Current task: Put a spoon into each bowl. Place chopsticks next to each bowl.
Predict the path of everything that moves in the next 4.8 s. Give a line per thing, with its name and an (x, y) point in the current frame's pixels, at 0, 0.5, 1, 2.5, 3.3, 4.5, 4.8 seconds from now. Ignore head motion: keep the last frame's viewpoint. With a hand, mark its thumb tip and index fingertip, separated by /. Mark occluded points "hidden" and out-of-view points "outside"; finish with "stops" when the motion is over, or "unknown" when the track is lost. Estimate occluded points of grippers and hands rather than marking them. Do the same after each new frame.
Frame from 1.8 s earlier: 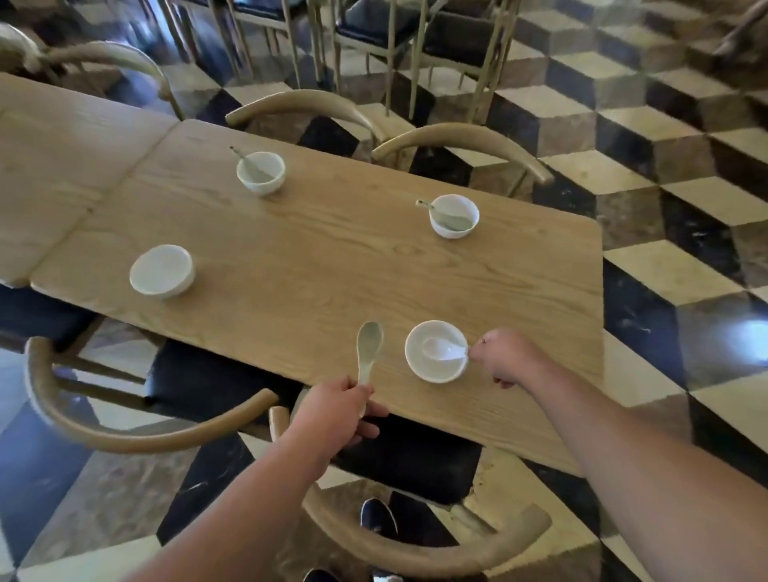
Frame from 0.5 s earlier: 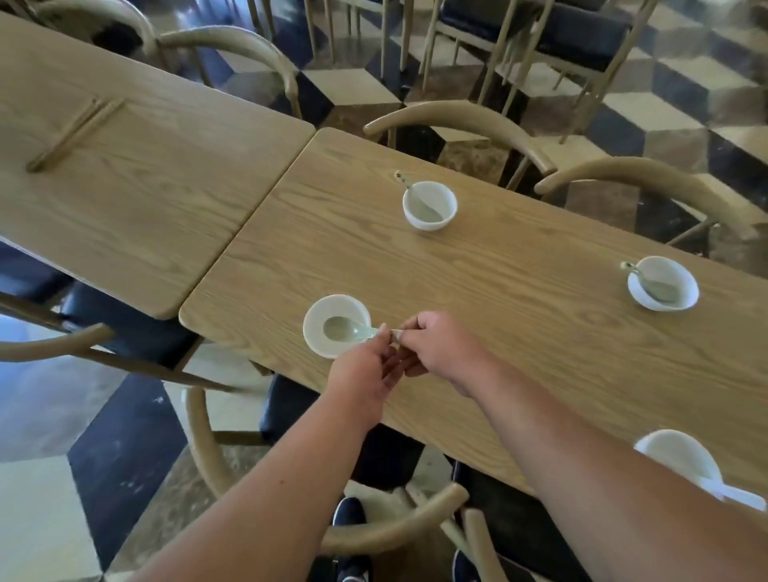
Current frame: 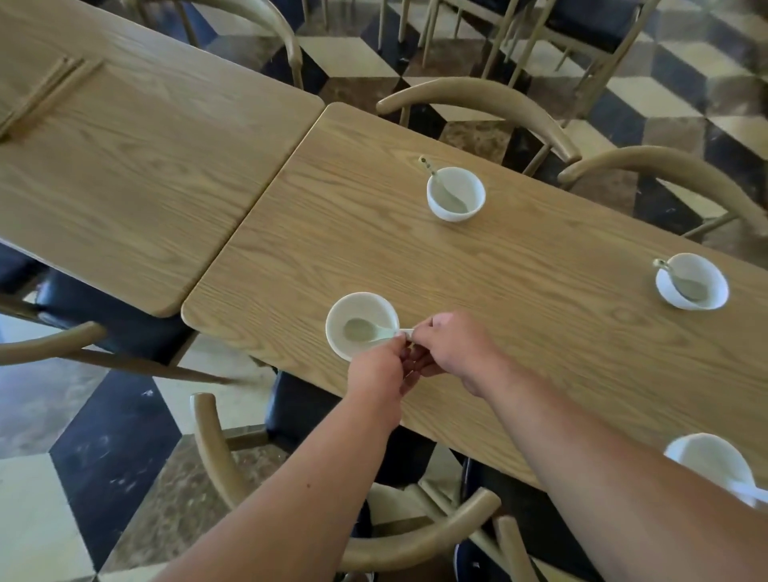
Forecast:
left hand: (403, 339)/(414, 347) (411, 350)/(420, 354) outside outside outside outside outside
right hand: (410, 336)/(410, 345) (424, 342)/(419, 349) outside outside outside outside outside

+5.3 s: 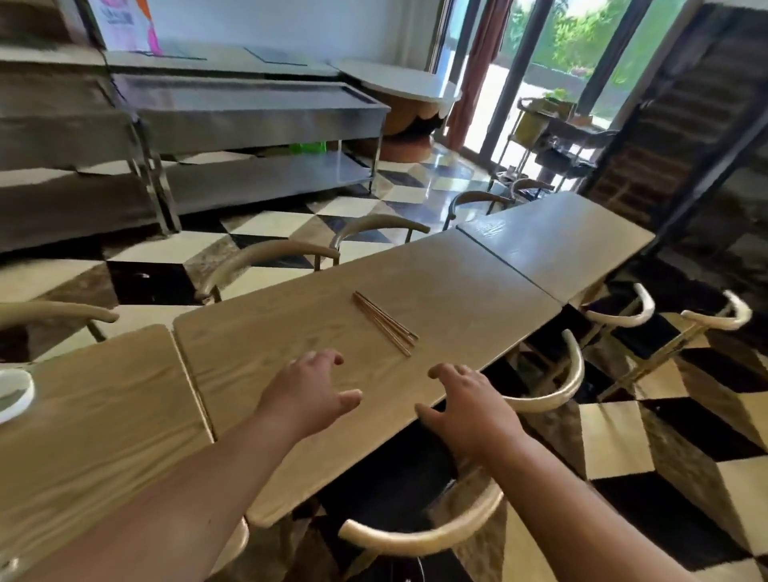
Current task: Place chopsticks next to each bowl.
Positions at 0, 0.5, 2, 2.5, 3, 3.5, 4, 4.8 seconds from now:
wooden chopsticks: (385, 322) (385, 322) (378, 325) (362, 339) (207, 420) outside outside outside
left hand: (363, 392)/(341, 359) (399, 319)/(384, 325) (389, 346)/(397, 345) (375, 332)/(378, 348) (214, 409)/(235, 417) outside outside/(15, 545) outside
right hand: (414, 404)/(427, 370) (416, 327)/(419, 319) (397, 343)/(397, 342) (371, 355)/(366, 358) (212, 436)/(203, 459) outside outside outside

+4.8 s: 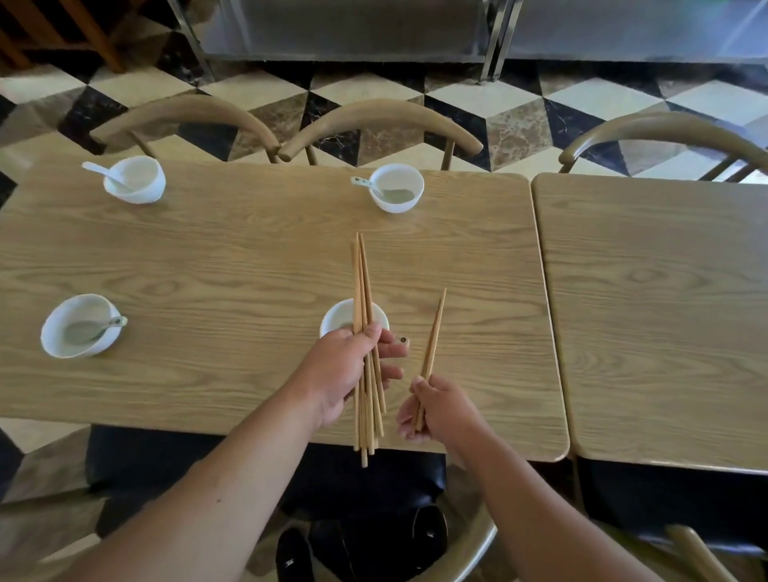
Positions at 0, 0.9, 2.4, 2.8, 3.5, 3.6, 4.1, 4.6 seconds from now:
wooden chopsticks: (366, 348) (339, 351) outside outside outside outside outside outside
pair of wooden chopsticks: (430, 358) (398, 356) stops
left hand: (376, 327)/(393, 341) (347, 331)/(368, 345) outside/(15, 347) outside outside outside outside outside
right hand: (416, 379)/(407, 395) (362, 359)/(344, 378) (126, 371)/(135, 382) outside outside outside outside outside

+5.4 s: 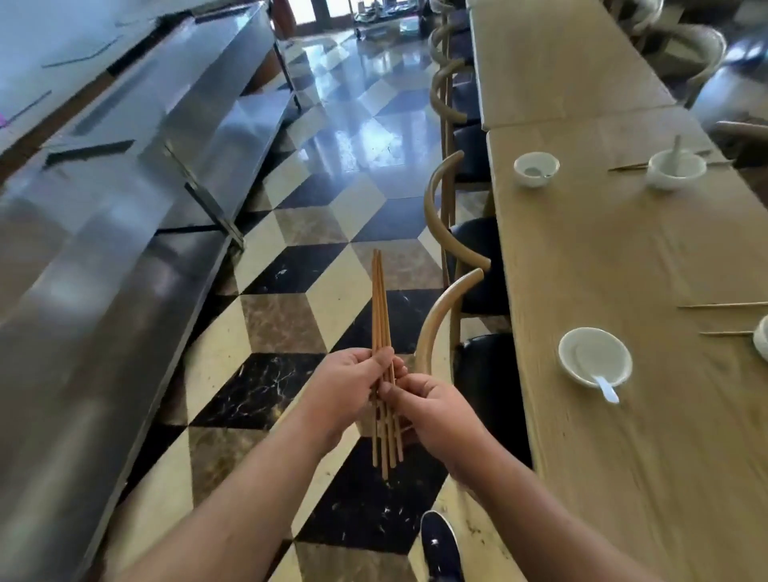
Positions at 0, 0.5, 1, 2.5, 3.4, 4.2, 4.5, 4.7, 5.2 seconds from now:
wooden chopsticks: (383, 358) (445, 243) (508, 282) (630, 308) (558, 187) (555, 194) (554, 198) stops
left hand: (385, 346)/(401, 369) (452, 229)/(457, 253) (515, 267)/(507, 291) (654, 302)/(643, 319) (556, 182)/(543, 189) (519, 195)/(520, 199) stops
right hand: (383, 381)/(373, 393) (438, 261)/(427, 268) (488, 287)/(480, 285) (678, 406)/(659, 398) (542, 182)/(530, 191) (531, 200)/(526, 204) (529, 202)/(525, 206) stops

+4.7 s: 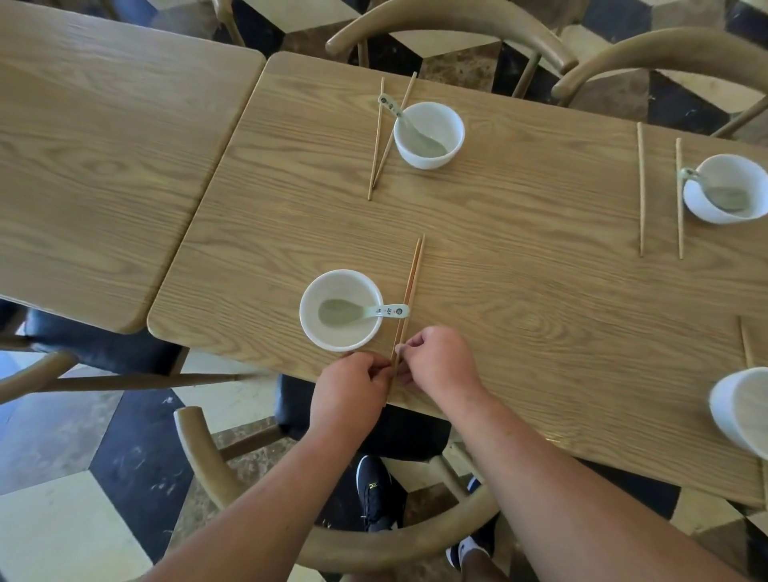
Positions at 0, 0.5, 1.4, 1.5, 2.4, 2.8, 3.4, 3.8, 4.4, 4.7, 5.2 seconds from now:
pair of wooden chopsticks: (755, 406) (755, 406) (755, 406) (755, 406) (755, 406) (755, 406) (755, 406) outside outside outside outside
left hand: (388, 366)/(392, 365) (388, 359)/(396, 358) (388, 360)/(395, 359) (389, 360)/(394, 360) (443, 385)/(438, 402) outside outside outside outside outside outside
right hand: (393, 346)/(399, 357) (400, 348)/(402, 358) (400, 347)/(403, 357) (400, 347)/(402, 357) (491, 369)/(490, 384) outside outside outside outside stops

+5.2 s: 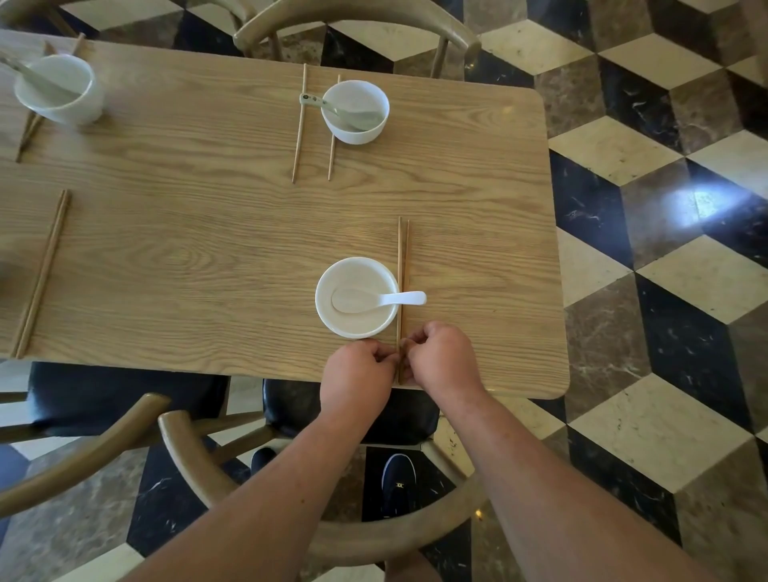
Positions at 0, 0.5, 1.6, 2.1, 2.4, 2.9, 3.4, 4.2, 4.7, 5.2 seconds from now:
pair of wooden chopsticks: (402, 298) (400, 295) (391, 295) (389, 296) (416, 319) (416, 319) (416, 319) (416, 319) hidden hidden
white bowl: (356, 298) (356, 298) (344, 292) (341, 292) (338, 290) (338, 290) (338, 290) (338, 290) hidden hidden
left hand: (393, 353)/(398, 356) (399, 357)/(387, 373) (311, 300)/(312, 278) (315, 303)/(309, 279) (292, 318)/(279, 318) (369, 360)/(368, 371) (556, 211)/(485, 144) outside outside outside
right hand: (403, 341)/(406, 348) (405, 340)/(406, 347) (394, 329)/(405, 327) (392, 330)/(405, 328) (443, 347)/(451, 350) (427, 343)/(438, 342) (610, 196)/(614, 138) outside outside outside

